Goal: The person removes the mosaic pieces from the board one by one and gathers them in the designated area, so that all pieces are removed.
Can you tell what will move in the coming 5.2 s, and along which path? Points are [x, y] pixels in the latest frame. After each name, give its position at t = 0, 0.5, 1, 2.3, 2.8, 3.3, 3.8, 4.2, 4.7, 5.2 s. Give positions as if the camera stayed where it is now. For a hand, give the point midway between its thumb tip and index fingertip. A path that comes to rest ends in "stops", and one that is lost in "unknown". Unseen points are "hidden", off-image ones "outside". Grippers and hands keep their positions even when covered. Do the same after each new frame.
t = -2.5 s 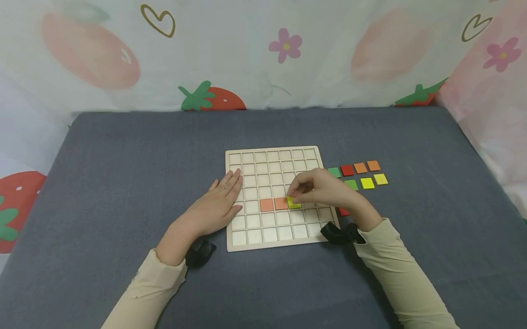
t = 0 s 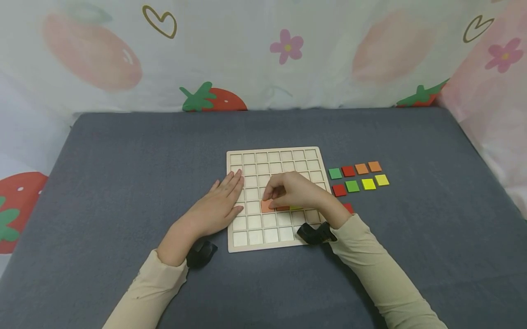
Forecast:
orange square tile: [267, 207] [267, 207] [268, 208] [275, 206] [281, 205] [290, 203] [300, 204] [306, 204] [312, 204] [322, 205]
right hand: [264, 201] [264, 201] [264, 200] [271, 199] [277, 199] [286, 198] [296, 198] [301, 198] [307, 198] [317, 199]

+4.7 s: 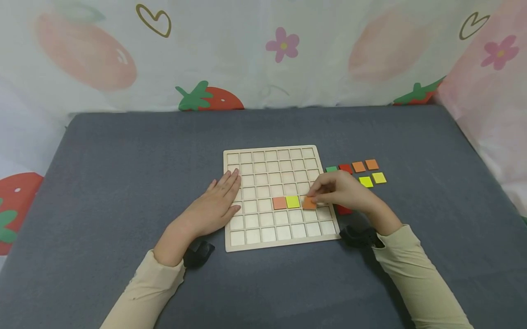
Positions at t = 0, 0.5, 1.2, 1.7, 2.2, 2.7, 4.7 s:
orange square tile: [310, 203] [319, 203] [331, 202] [335, 201] [348, 201] [359, 202] [358, 205]
right hand: [305, 197] [314, 198] [325, 196] [330, 195] [340, 194] [349, 195] [348, 197]

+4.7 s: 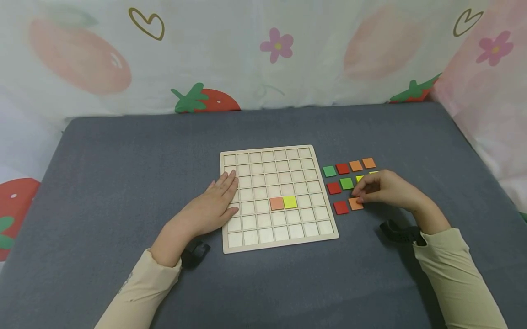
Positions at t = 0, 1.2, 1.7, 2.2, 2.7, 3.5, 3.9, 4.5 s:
right hand: [346, 196] [326, 193] [311, 191] [294, 193] [281, 195] [274, 200] stops

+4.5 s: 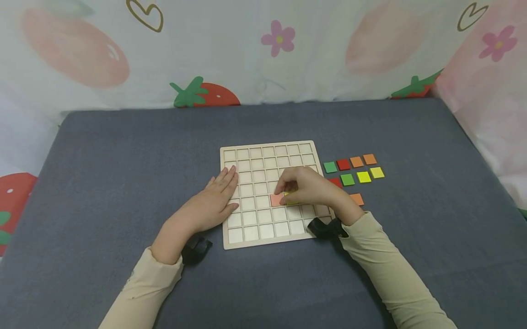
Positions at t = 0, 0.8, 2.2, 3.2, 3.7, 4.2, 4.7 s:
orange square tile: [277, 200] [278, 201] [294, 201] [313, 199] [320, 197] [332, 196] [342, 193]
right hand: [275, 198] [275, 197] [292, 195] [309, 194] [315, 192] [326, 190] [336, 188]

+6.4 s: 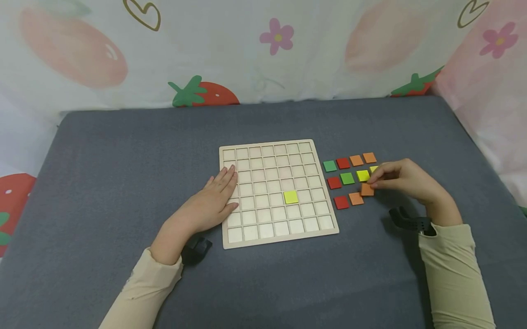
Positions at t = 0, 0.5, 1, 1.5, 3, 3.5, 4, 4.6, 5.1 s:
right hand: [359, 183] [360, 186] [360, 187] [361, 185] [324, 187] [306, 189] [294, 191] [288, 193] [288, 195]

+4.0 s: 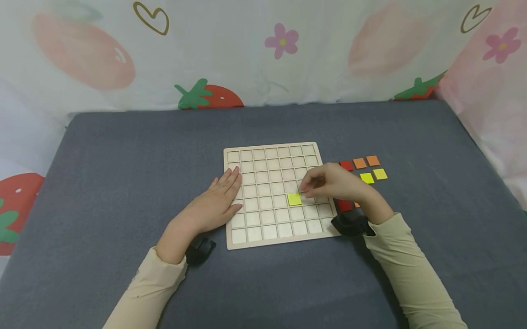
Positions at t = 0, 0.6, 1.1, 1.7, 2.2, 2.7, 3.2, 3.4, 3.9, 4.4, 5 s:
yellow square tile: [294, 199] [294, 199] [294, 199] [294, 199] [294, 199] [295, 199] [304, 198] [309, 197] [320, 196] [328, 193] [341, 190]
right hand: [298, 193] [292, 195] [291, 197] [292, 197] [290, 195] [291, 195] [299, 193] [304, 192] [313, 191] [322, 188] [333, 186]

